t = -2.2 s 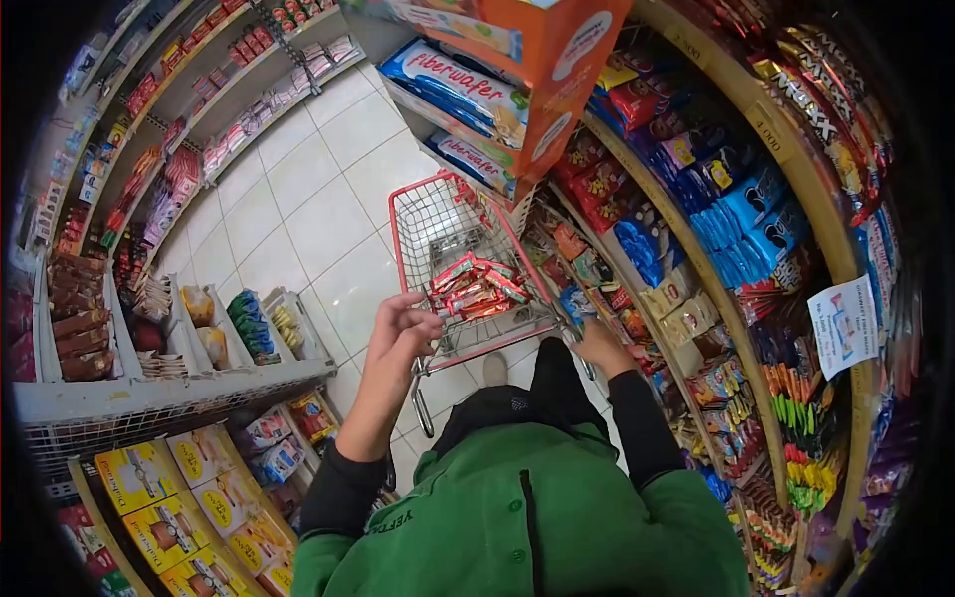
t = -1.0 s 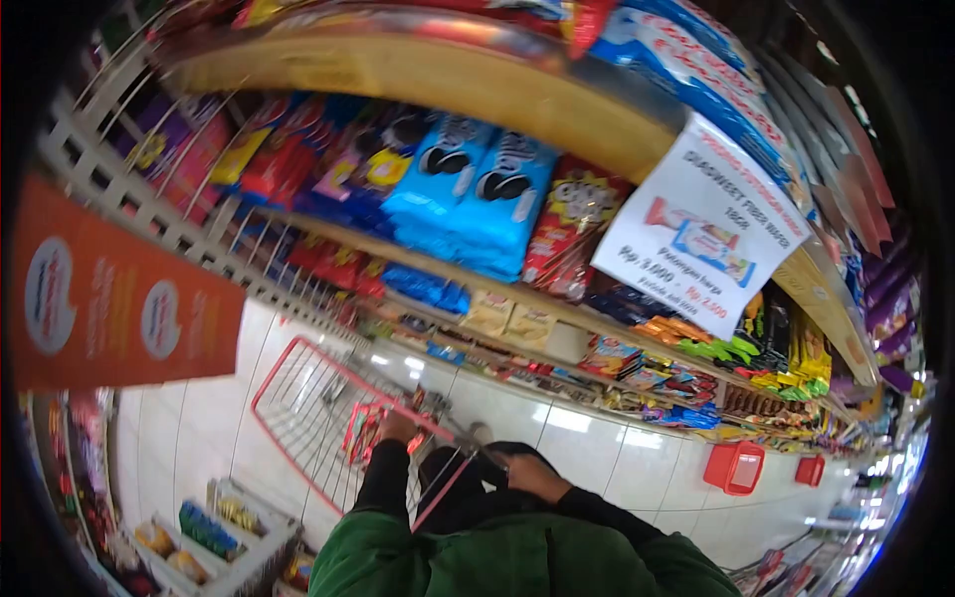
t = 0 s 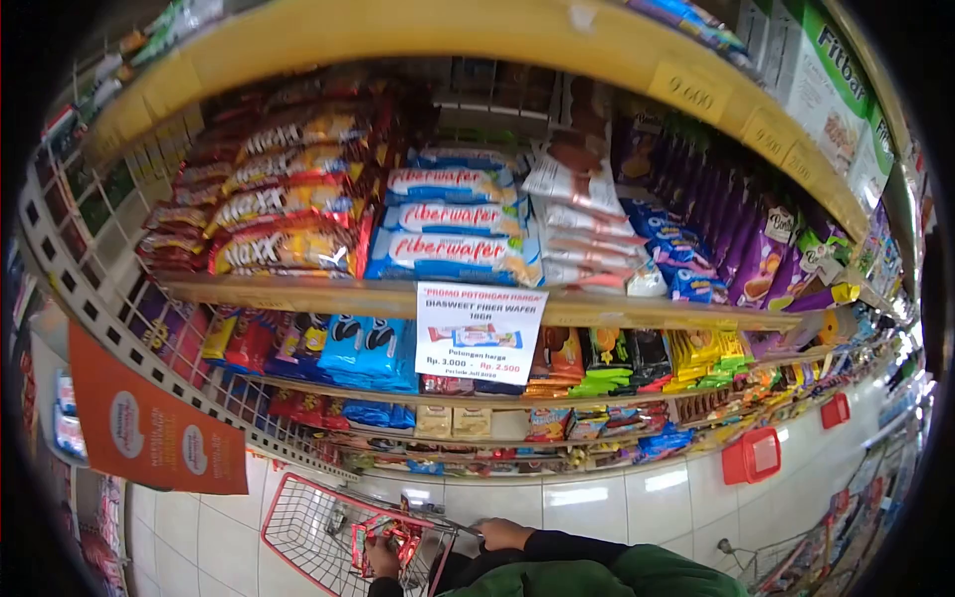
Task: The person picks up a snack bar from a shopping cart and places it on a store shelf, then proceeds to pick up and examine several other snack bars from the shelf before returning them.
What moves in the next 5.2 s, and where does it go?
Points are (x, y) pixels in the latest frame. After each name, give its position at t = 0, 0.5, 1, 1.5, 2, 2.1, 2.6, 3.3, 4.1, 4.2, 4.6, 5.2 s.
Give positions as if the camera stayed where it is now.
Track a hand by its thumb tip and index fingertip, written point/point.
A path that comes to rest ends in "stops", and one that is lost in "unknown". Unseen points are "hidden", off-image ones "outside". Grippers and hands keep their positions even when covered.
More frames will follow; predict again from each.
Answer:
red-rimmed wire shopping cart: (351, 537) (323, 527) stops
red and yellow snack bar: hidden (430, 514) (558, 482) (592, 471) (538, 500) (523, 498) (375, 502) (289, 435) (158, 189) (164, 185) (184, 187) (192, 191)
left hand: (392, 545)/(387, 540) (412, 533)/(408, 528) (515, 531)/(524, 530) (508, 508)/(521, 511) (545, 512)/(533, 500) (531, 516)/(516, 502) (364, 512)/(359, 482) (280, 466)/(276, 437) (173, 182)/(121, 196) (177, 179)/(130, 193) (179, 196)/(141, 183) (182, 200)/(178, 187)
right hand: (481, 544)/(472, 533) (460, 500)/(453, 512) (585, 465)/(567, 462) (639, 451)/(617, 456) (572, 465)/(540, 465) (548, 469)/(519, 469) (421, 532)/(420, 520) (400, 520)/(390, 510) (456, 511)/(446, 505) (463, 504)/(455, 499) (468, 501)/(461, 496) (466, 510)/(460, 504)

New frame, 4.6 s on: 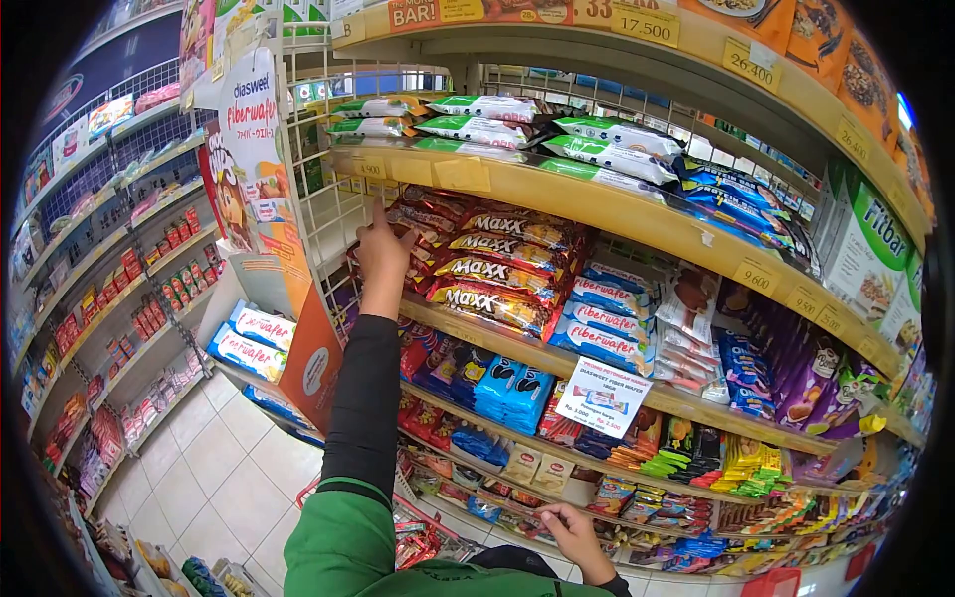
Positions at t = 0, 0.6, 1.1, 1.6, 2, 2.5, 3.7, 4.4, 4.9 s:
red-rimmed wire shopping cart: (413, 534) (413, 534) (413, 534) (370, 522) (374, 514) (385, 507) (395, 498) (391, 501) (388, 503)
left hand: (412, 232)/(378, 206) (409, 235)/(405, 222) (434, 404)/(426, 393) (403, 584)/(399, 579) (409, 568)/(403, 562) (433, 555)/(431, 549) (426, 555)/(421, 552) (430, 552)/(423, 541) (390, 537)/(386, 533)
right hand: (545, 515)/(540, 512) (539, 524)/(534, 521) (520, 532)/(519, 530) (485, 556)/(484, 542) stops

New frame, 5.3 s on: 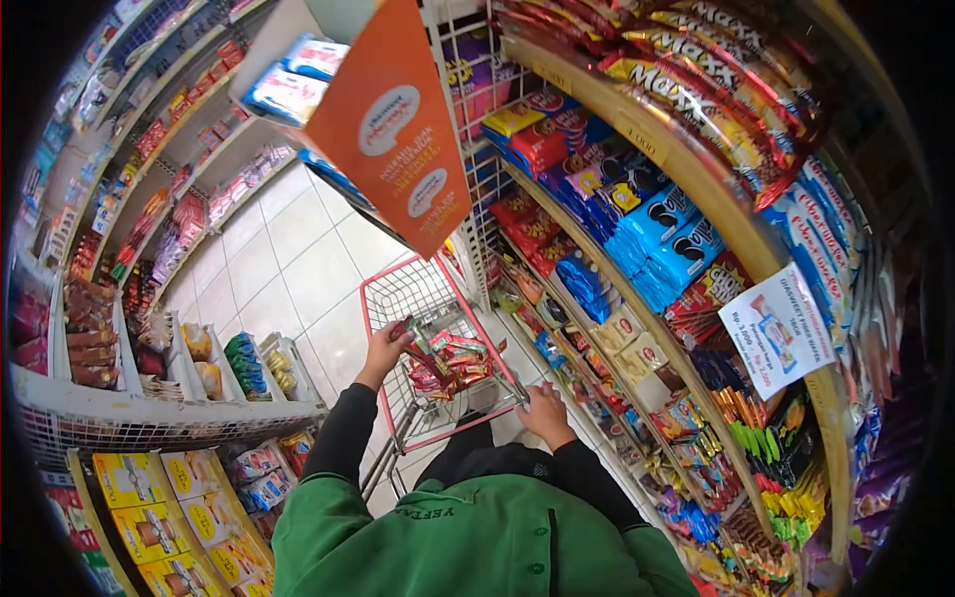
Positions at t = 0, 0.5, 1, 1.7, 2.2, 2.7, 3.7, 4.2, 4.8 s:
red-rimmed wire shopping cart: (433, 346) (419, 319) stops
red and yellow snack bar: hidden (457, 358) (528, 311) (536, 314) (478, 347) (489, 361) (483, 350) (635, 221) outside
red and yellow snack bar: (418, 346) (448, 366) (446, 347) (392, 341) hidden hidden (409, 385) (411, 371) (396, 376)
left hand: (410, 334)/(408, 328) (426, 327)/(429, 327) (403, 329)/(418, 332) (379, 288)/(386, 288) (470, 380)/(477, 365) (465, 367)/(466, 336) (432, 317)/(433, 327) (402, 308)/(411, 299) (376, 322)/(385, 312)
right hand: (519, 411)/(529, 388) (490, 375)/(488, 351) (561, 334)/(552, 337) (578, 323)/(589, 301) (496, 330)/(503, 320) (485, 372)/(499, 358) (530, 375)/(523, 362) (729, 313)/(715, 279) outside

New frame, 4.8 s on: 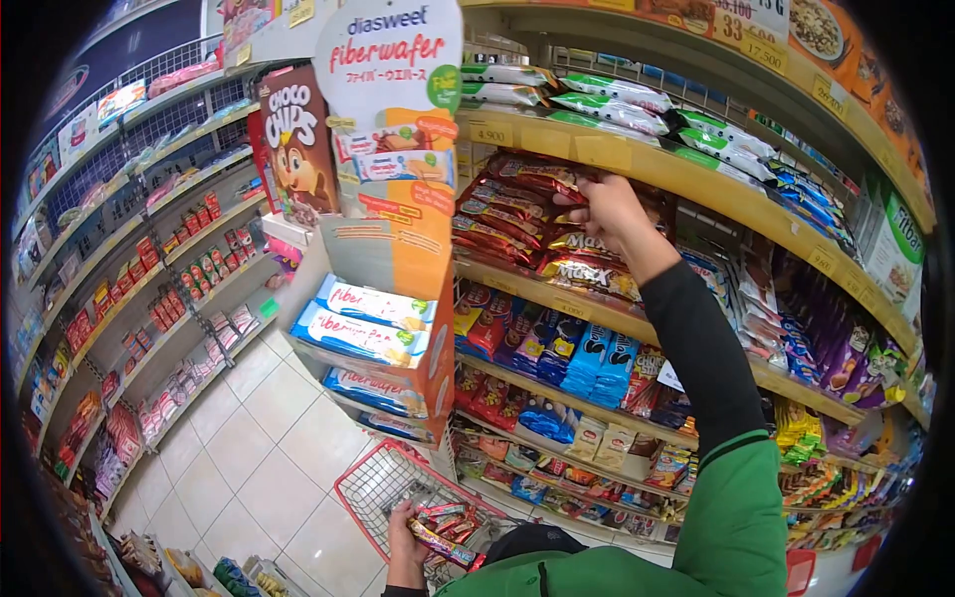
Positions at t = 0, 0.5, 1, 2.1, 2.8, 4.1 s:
red and yellow snack bar: (445, 546) (434, 545) (430, 537) (483, 485) (540, 482) (470, 480)
left hand: (409, 510)/(410, 501) (402, 515)/(404, 506) (400, 513)/(397, 497) (428, 486)/(435, 467) (529, 518)/(528, 505) (505, 500)/(490, 485)
right hand: (584, 180)/(573, 182) (536, 169)/(541, 158) (547, 172)/(553, 155) (531, 470)/(526, 471) (561, 439)/(552, 445) (521, 503)/(522, 505)

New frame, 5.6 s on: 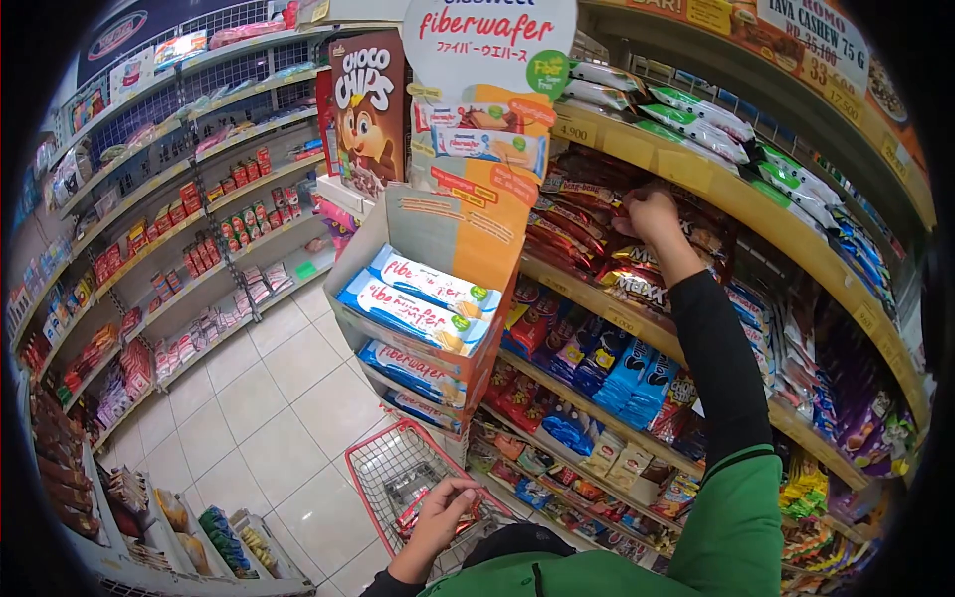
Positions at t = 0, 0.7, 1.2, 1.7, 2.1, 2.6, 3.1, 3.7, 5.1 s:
red-rimmed wire shopping cart: (413, 485) (413, 485) (413, 485) (449, 514) (439, 520) (404, 526) (378, 531) (447, 512) (436, 499)
red and yellow snack bar: hidden hidden (536, 537) (536, 537) (536, 537) (536, 537) (536, 552) (603, 534) (549, 443)
left hand: (472, 492)/(476, 486) (466, 492)/(471, 485) (427, 486)/(429, 476) outside outside outside outside outside (561, 472)/(562, 446)
right hand: (625, 193)/(629, 195) (592, 217)/(587, 203) (575, 336)/(570, 317) (609, 580)/(613, 577) (561, 573)/(562, 565) (536, 552)/(528, 548) (532, 573)/(536, 562) (618, 545)/(625, 543) (607, 481)/(602, 457)

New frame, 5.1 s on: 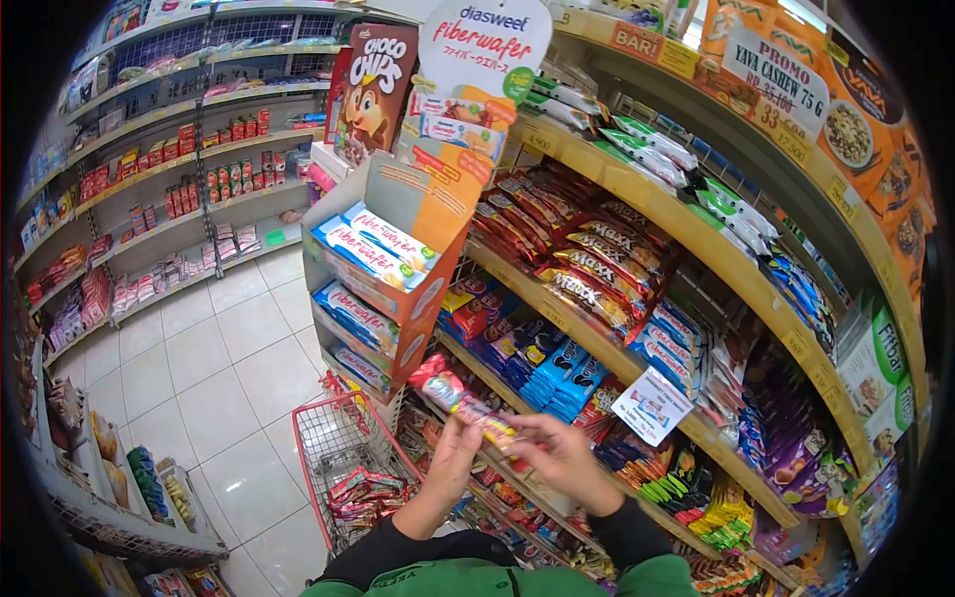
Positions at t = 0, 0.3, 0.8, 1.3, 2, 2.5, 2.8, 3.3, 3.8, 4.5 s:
red-rimmed wire shopping cart: (355, 470) (355, 470) (355, 470) (355, 470) (355, 470) (355, 470) (372, 471) (385, 466) (378, 463) (388, 466)
red and yellow snack bar: (469, 407) (577, 249) hidden hidden hidden hidden hidden hidden hidden hidden
red and yellow snack bar: hidden hidden hidden hidden hidden hidden hidden hidden (381, 481) (461, 463)
left hand: (474, 429)/(479, 409) (446, 425)/(450, 410) (362, 443)/(365, 441) (340, 470)/(345, 474) (338, 508)/(341, 513) (359, 522)/(355, 521) (370, 522)/(369, 517) (371, 522)/(370, 514) (384, 489)/(378, 487) (446, 443)/(452, 454)
right hand: (517, 445)/(514, 423) (606, 275)/(611, 261) (576, 174)/(590, 162) (585, 168)/(595, 155) (565, 245)/(573, 225) (466, 541)/(475, 524) (471, 539)/(469, 526) (473, 537)/(469, 527) (473, 540)/(470, 530) (451, 484)/(457, 467)

